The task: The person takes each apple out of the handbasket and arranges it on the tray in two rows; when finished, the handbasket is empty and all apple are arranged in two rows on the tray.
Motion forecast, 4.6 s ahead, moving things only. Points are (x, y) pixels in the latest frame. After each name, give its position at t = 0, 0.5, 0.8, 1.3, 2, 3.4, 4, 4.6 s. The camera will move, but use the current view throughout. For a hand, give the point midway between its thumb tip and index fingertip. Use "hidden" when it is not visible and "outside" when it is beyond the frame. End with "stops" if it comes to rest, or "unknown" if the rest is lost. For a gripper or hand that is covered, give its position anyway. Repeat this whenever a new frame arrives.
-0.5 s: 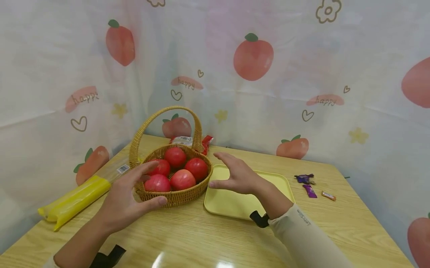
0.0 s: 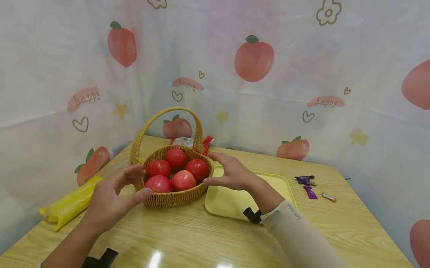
red apple with pale speckles: (197, 170) (197, 170) (197, 170) (197, 170) (195, 168) (204, 156) (216, 153) (226, 158)
left hand: (147, 180) (134, 173) (134, 173) (135, 173) (141, 174) stops
right hand: (207, 169) (201, 166) (201, 164) (197, 165) (193, 173) (201, 156) (214, 152) (224, 157)

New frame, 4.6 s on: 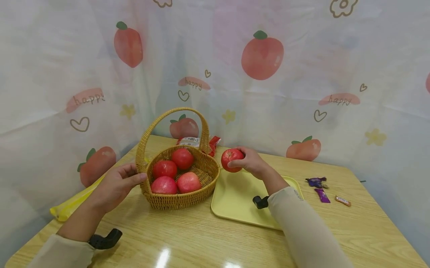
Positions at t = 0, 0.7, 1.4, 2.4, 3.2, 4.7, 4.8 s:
red apple with pale speckles: (232, 160) (230, 168) stops
right hand: (231, 158) (228, 168) (231, 163) (224, 157) (204, 167) (188, 180) (188, 181)

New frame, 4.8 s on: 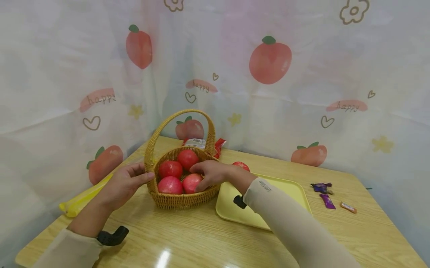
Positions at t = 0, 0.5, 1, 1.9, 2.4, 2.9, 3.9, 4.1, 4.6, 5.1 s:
light pinkish-red apple: (193, 184) (193, 184) (193, 180) (203, 167) (214, 163) (226, 162) (255, 161) (259, 163) (263, 169) (263, 174)
right hand: (193, 181) (192, 186) (193, 182) (201, 166) (213, 161) (225, 161) (255, 159) (259, 161) (261, 168) (262, 173)

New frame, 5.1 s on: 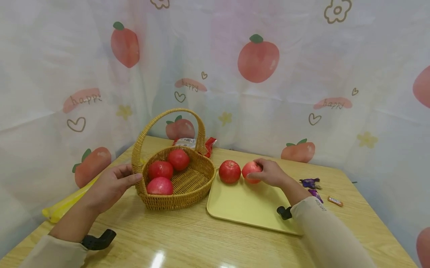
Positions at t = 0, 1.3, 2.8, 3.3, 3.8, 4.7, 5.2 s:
right hand: (252, 170) (240, 163) (189, 152) (177, 148) (172, 146) (176, 158) (178, 163)

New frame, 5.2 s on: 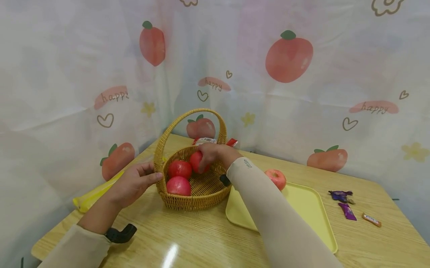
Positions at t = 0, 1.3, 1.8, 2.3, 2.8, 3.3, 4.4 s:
red apple: (200, 162) (205, 154) (211, 155) (221, 156) (229, 159) (240, 164) (250, 187)
right hand: (198, 164) (203, 153) (210, 154) (220, 154) (228, 158) (240, 165) (250, 185)

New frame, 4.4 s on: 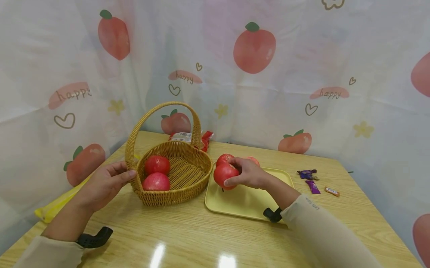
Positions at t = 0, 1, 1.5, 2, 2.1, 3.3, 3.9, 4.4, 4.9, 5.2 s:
red apple: (226, 176) (222, 185) (218, 189) stops
right hand: (226, 175) (222, 184) (223, 179) (216, 170) (213, 169) (176, 157) (163, 152) (156, 150) (155, 156) (153, 163)

